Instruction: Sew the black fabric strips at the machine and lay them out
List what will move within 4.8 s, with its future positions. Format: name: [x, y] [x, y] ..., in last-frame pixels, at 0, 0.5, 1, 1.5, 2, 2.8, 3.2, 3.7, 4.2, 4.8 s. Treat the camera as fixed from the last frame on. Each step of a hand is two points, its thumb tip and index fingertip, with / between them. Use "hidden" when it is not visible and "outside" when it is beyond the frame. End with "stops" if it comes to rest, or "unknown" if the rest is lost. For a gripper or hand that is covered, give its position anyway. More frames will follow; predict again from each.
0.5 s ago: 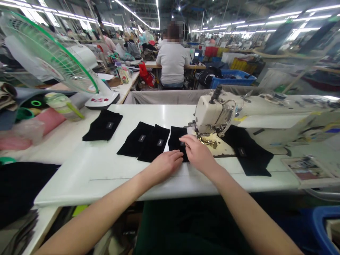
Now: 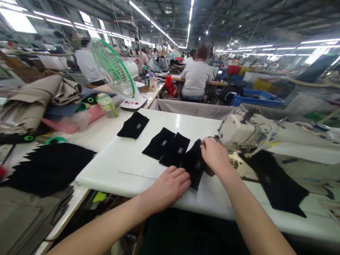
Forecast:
black fabric strip with label: [194, 164] [178, 151] [162, 143] [160, 154] [139, 149] hidden hidden hidden hidden hidden
stack of labeled black fabric strips: [133, 125] [133, 125] [133, 125] [137, 127] [140, 128] [147, 143] [144, 150] [153, 160] [157, 159] [157, 166]
left hand: [186, 181]/[188, 181] [167, 167]/[167, 169] [156, 160]/[153, 160] [132, 127]/[128, 124] [133, 131]/[128, 131] unknown
right hand: [201, 144]/[201, 144] [181, 139]/[183, 137] [166, 130]/[169, 130] [164, 138]/[167, 139] [151, 128]/[153, 128] [146, 127]/[148, 125] [148, 135]/[149, 135] [158, 145]/[159, 145] [164, 145]/[161, 136] [166, 151]/[162, 145]

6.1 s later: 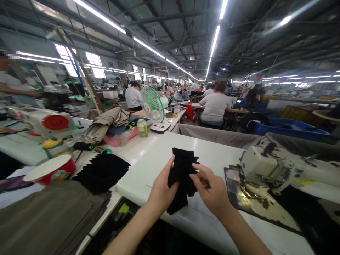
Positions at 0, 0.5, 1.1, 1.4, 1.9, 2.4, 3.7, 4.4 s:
stack of labeled black fabric strips: [182, 177] [182, 179] [186, 173] [184, 175] [188, 187] [187, 188] [188, 187] [187, 183]
left hand: [173, 182]/[172, 157] [173, 181]/[172, 157] [171, 181]/[176, 160] [170, 178]/[169, 155] [176, 189]/[185, 174] [184, 179]/[182, 163] [183, 181]/[182, 163] [180, 183]/[176, 163]
right hand: [194, 176]/[193, 166] [194, 178]/[190, 176] [195, 179]/[196, 167] [197, 182]/[197, 180] [201, 173]/[203, 174] [201, 185]/[207, 172] [202, 185]/[201, 181] [204, 193]/[200, 191]

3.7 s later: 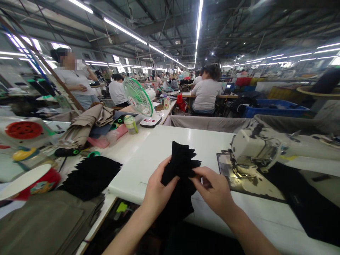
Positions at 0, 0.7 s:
right hand: [193, 177]/[192, 173] [195, 184]/[191, 184]

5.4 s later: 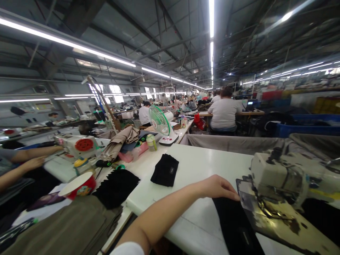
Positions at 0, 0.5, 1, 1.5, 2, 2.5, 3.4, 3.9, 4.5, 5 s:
black fabric strip with label: [236, 226] [240, 230] [244, 235] [247, 234] [254, 234] [259, 234] [259, 232] [259, 231] [260, 218] [258, 208]
left hand: [241, 203]/[238, 198] [241, 206]/[240, 202] [243, 198]/[241, 197] [249, 198]/[249, 199] [258, 202]/[259, 204] [261, 204]/[264, 205] [259, 202]/[263, 202] [258, 201]/[262, 201] outside outside

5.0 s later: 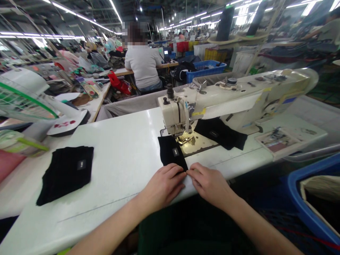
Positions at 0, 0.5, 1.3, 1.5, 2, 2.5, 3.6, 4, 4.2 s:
stack of labeled black fabric strips: [66, 173] [66, 173] [66, 173] [66, 173] [66, 173] [66, 173] [66, 173] [81, 178] [80, 180]
black fabric strip with label: [172, 152] [168, 142] [162, 132] [161, 130] [155, 132] [147, 160] [67, 180] hidden hidden
left hand: [183, 184]/[188, 176] [180, 170]/[183, 163] [175, 151]/[177, 147] [174, 148]/[177, 144] [171, 148]/[174, 144] [155, 183]/[155, 179] [52, 217]/[63, 203] [47, 192]/[30, 189] [60, 181]/[42, 183]
right hand: [195, 179]/[187, 174] [189, 165]/[183, 161] [190, 161]/[183, 155] [191, 163]/[184, 157] [192, 164]/[184, 160] [156, 170]/[148, 167] [64, 157]/[70, 153] [68, 166]/[72, 163] [70, 166]/[84, 161]

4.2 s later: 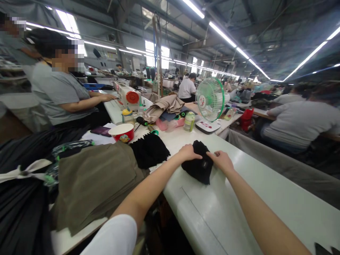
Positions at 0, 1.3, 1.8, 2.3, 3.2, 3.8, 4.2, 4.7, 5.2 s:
stack of labeled black fabric strips: [199, 163] [159, 146] hidden hidden hidden hidden hidden hidden hidden
small metal thread snips: hidden [242, 201] outside hidden hidden hidden hidden hidden hidden
left hand: [202, 159]/[195, 149] [165, 133]/[160, 131] unknown
right hand: [207, 153]/[212, 156] [229, 195]/[228, 189] outside unknown

